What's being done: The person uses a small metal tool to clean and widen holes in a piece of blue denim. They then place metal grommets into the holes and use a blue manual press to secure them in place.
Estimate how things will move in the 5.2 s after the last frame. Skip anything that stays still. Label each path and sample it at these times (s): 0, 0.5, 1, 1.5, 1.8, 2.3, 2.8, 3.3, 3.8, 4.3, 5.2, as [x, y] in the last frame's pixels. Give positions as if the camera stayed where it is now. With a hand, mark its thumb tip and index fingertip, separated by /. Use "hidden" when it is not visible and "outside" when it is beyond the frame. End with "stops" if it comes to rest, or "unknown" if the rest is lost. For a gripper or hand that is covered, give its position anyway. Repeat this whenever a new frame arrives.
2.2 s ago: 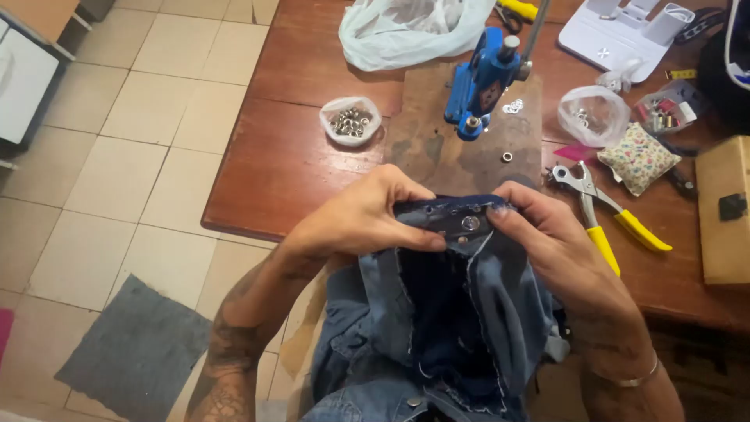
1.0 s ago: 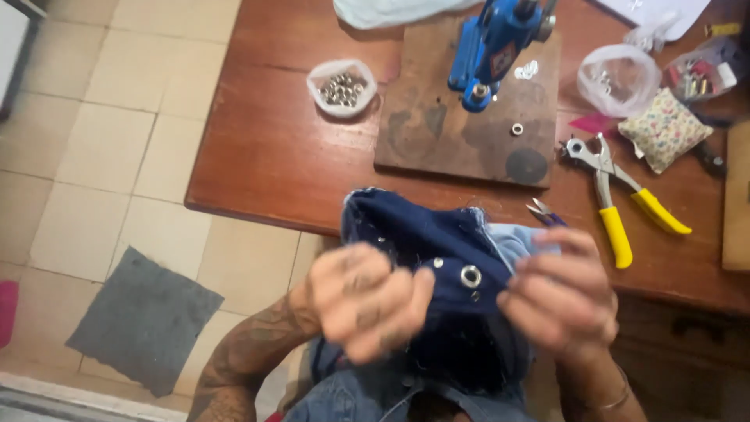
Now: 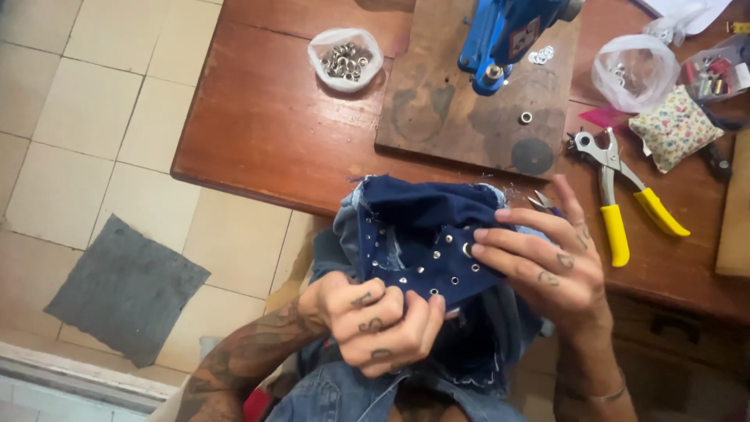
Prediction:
blue denim piece with grommets: [436, 270] [458, 278] [452, 274] [455, 275] [469, 270] [474, 293] [476, 278] [473, 273] [458, 255] [471, 250] [456, 274]
left hand: [450, 318]/[439, 299] [445, 195]/[426, 209] [414, 149]/[405, 187] [407, 149]/[401, 184] [395, 227]/[422, 170] [404, 215]/[397, 206] [374, 162]/[430, 162] [391, 173]/[421, 137] [422, 146]/[445, 114] [468, 224]/[446, 141] [461, 188]/[444, 211]
right hand: [496, 251]/[472, 250] [506, 191]/[482, 193] [502, 179]/[506, 212] [512, 180]/[516, 204] [557, 212]/[589, 192] [583, 242]/[585, 217] [617, 194]/[616, 150] [565, 207]/[547, 167] [491, 251]/[531, 168] [548, 209]/[520, 185] [525, 186]/[506, 220]

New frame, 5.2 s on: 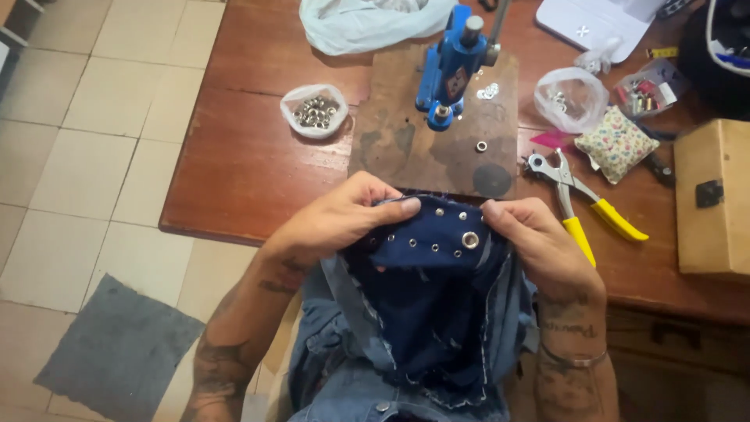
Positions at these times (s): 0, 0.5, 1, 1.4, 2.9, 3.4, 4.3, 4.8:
blue denim piece with grommets: [429, 293] [427, 297] [422, 295] [426, 297] [421, 274] [431, 271] [417, 262] [409, 265]
small metal thread snips: hidden hidden hidden hidden hidden hidden [483, 239] [456, 233]
left hand: [422, 213]/[410, 235] [412, 199]/[388, 244] [409, 197]/[393, 234] [434, 255]/[435, 219] [410, 247]/[413, 245] [425, 231]/[412, 194] [419, 234]/[412, 209] [407, 232]/[399, 208]
right hand: [483, 206]/[470, 239] [489, 218]/[465, 235] [460, 239]/[460, 243] [450, 253]/[463, 241] [461, 232]/[460, 233] [512, 231]/[510, 212] [467, 259]/[472, 222] [458, 248]/[457, 213]

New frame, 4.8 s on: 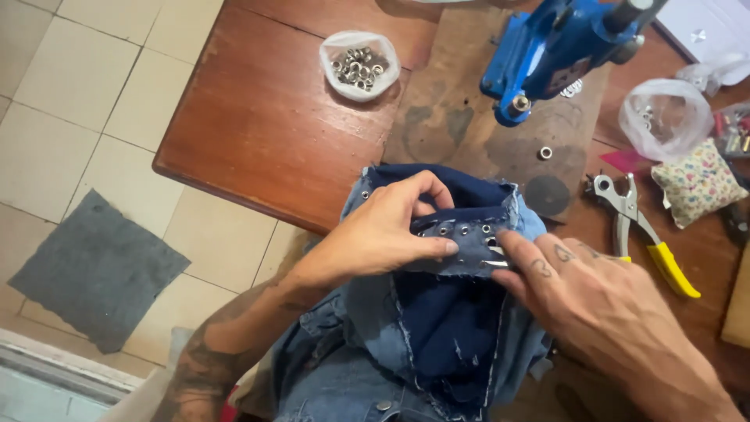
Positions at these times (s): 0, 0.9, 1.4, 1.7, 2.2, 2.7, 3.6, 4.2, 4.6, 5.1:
small metal thread snips: [502, 259] [487, 256] [484, 257] [486, 259] [492, 258] [488, 260] [492, 264] [498, 261] [494, 260] [489, 264]
left hand: [449, 249]/[444, 218] [450, 247]/[445, 217] [451, 248]/[446, 217] [454, 251]/[448, 219] [466, 254]/[455, 222] [466, 254]/[456, 221] [465, 259]/[452, 220] [472, 257]/[455, 222] stops
right hand: [500, 276]/[510, 237] [482, 275]/[518, 266] [479, 272]/[516, 271] [480, 274]/[514, 276] [486, 287]/[506, 260] [485, 283]/[508, 270] [492, 288]/[517, 281] [493, 285]/[508, 268] [492, 278]/[506, 272] [485, 283]/[501, 271]

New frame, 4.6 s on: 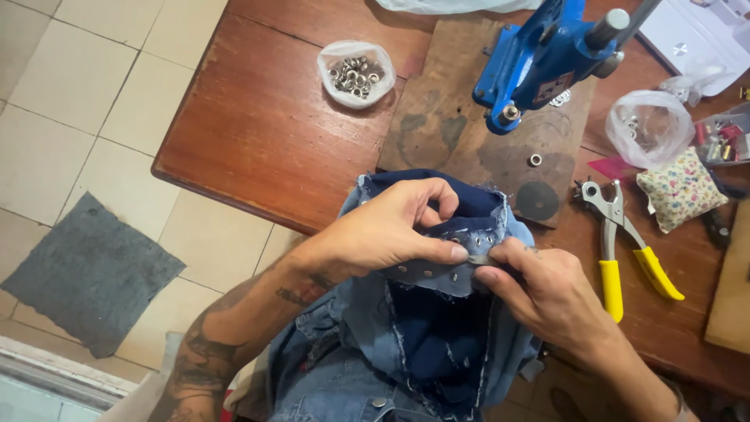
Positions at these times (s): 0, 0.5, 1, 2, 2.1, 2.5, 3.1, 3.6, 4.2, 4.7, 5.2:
blue denim piece with grommets: [436, 295] [436, 296] [441, 296] [432, 291] [435, 292] [438, 296] [431, 307] [424, 311] stops
small metal thread snips: [485, 260] [480, 264] [483, 256] [528, 299] [503, 299] [477, 311] [508, 302] [465, 278] [459, 272] [460, 276] [463, 277]
left hand: [464, 255]/[444, 221] [462, 256]/[441, 222] [460, 237]/[444, 214] [415, 256]/[408, 204] [408, 255]/[406, 208] [420, 255]/[410, 215] [428, 268]/[413, 225] [426, 270]/[406, 231] [428, 272]/[411, 231] [432, 273]/[415, 229] [437, 275]/[418, 233]
right hand: [483, 277]/[496, 272] [476, 283]/[492, 271] [473, 276]/[496, 267] [495, 298]/[524, 291] [473, 306]/[502, 271] [498, 290]/[486, 275] [488, 323]/[511, 287] [461, 302]/[480, 280] [454, 298]/[477, 286] [458, 301]/[485, 293] [460, 297]/[478, 285]

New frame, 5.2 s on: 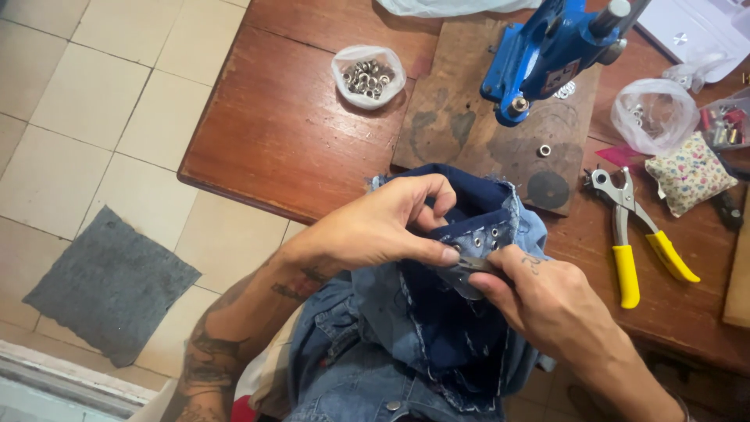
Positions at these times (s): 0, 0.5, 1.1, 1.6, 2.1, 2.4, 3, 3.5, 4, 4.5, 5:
blue denim piece with grommets: [448, 291] [449, 290] [451, 291] [456, 285] [451, 280] [444, 275] stops
small metal thread snips: [480, 266] [476, 265] [463, 314] [497, 320] [485, 283] [512, 281] [465, 247] [462, 240] stops
left hand: [458, 259]/[438, 220] [461, 258]/[438, 219] [466, 240]/[441, 202] [447, 244]/[442, 221] [438, 225]/[435, 234] [435, 229]/[441, 233] [435, 227]/[419, 236] [436, 225]/[445, 234] [440, 225]/[451, 230] stops
right hand: [479, 286]/[495, 274] [476, 280]/[484, 270] [479, 279]/[466, 274] [530, 286]/[508, 276] [497, 276]/[491, 247] [489, 296]/[516, 270] [462, 270]/[480, 245] [458, 260]/[481, 246] [463, 258]/[489, 254] [460, 259]/[488, 248] [459, 255]/[483, 249]

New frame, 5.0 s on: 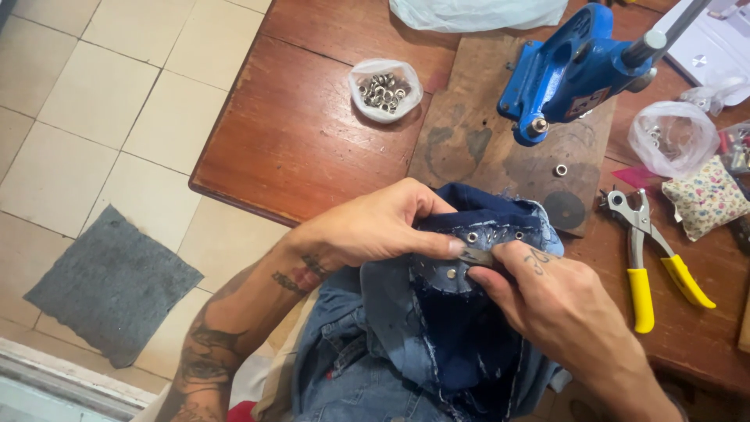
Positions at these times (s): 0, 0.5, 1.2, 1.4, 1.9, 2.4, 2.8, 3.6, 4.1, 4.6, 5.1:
blue denim piece with grommets: [462, 300] [466, 300] [472, 306] [471, 303] [471, 301] [468, 295] [456, 288] [444, 269] [448, 274] [451, 276] [454, 282]
small metal thread snips: [480, 257] [482, 252] [486, 247] [532, 286] [486, 305] [516, 282] [486, 292] [462, 247] stops
left hand: [464, 253]/[474, 256] [470, 249]/[468, 256] [476, 249]/[470, 255] [477, 245]/[474, 249] [478, 226]/[483, 229] [450, 248]/[456, 242] [442, 226]/[451, 233] [436, 231]/[438, 239] [437, 231]/[453, 231] [440, 233]/[460, 231] [442, 236]/[460, 234]
right hand: [477, 277]/[502, 272] [480, 271]/[491, 259] [489, 261]/[492, 261] [460, 316]/[519, 266] [494, 279]/[484, 267] [510, 269]/[523, 244] [473, 285]/[487, 261] [459, 271]/[477, 253] [455, 266]/[479, 253] stops

